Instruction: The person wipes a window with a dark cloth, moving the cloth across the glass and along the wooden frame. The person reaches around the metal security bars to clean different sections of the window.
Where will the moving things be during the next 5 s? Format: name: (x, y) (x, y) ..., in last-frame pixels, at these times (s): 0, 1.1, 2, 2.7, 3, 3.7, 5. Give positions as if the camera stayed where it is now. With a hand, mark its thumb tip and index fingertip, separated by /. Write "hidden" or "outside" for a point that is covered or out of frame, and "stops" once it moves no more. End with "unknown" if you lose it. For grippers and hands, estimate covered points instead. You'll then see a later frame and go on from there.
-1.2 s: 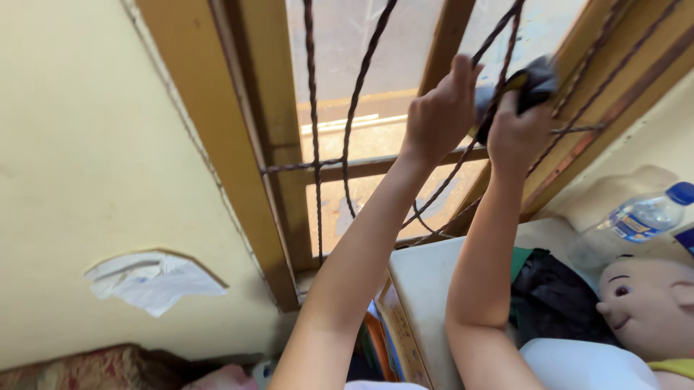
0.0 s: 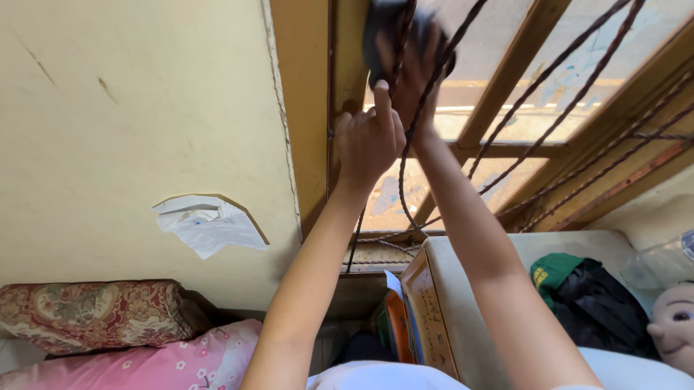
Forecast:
dark cleaning cloth: (406, 39) (464, 43) (455, 8) (450, 42) (417, 117) outside hidden
left hand: (385, 109)/(380, 84) (386, 117)/(383, 95) (383, 115)/(378, 92) (381, 114)/(377, 94) (383, 113)/(378, 94) outside outside
right hand: (388, 75)/(390, 40) (432, 62)/(465, 39) (412, 29)/outside (418, 63)/(448, 32) (387, 137)/(392, 110) outside unknown

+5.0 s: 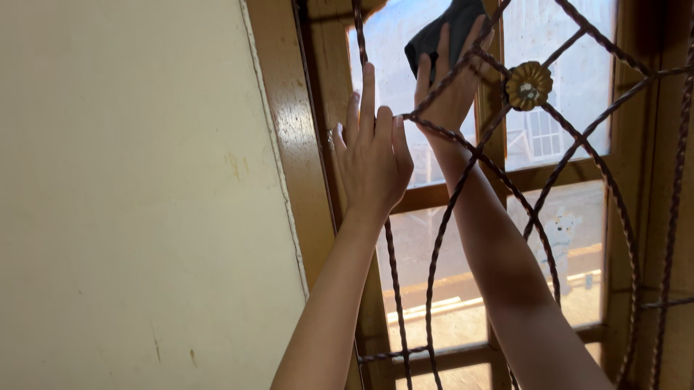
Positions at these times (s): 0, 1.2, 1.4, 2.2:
dark cleaning cloth: (448, 41) (401, 41) (370, 68) (395, 89)
left hand: (395, 119)/(390, 130) (392, 120)/(389, 127) (390, 117)/(387, 116) (388, 117)/(384, 118)
right hand: (420, 57)/(439, 26) (387, 53)/(392, 29) (357, 82)/(354, 48) (374, 133)/(379, 99)

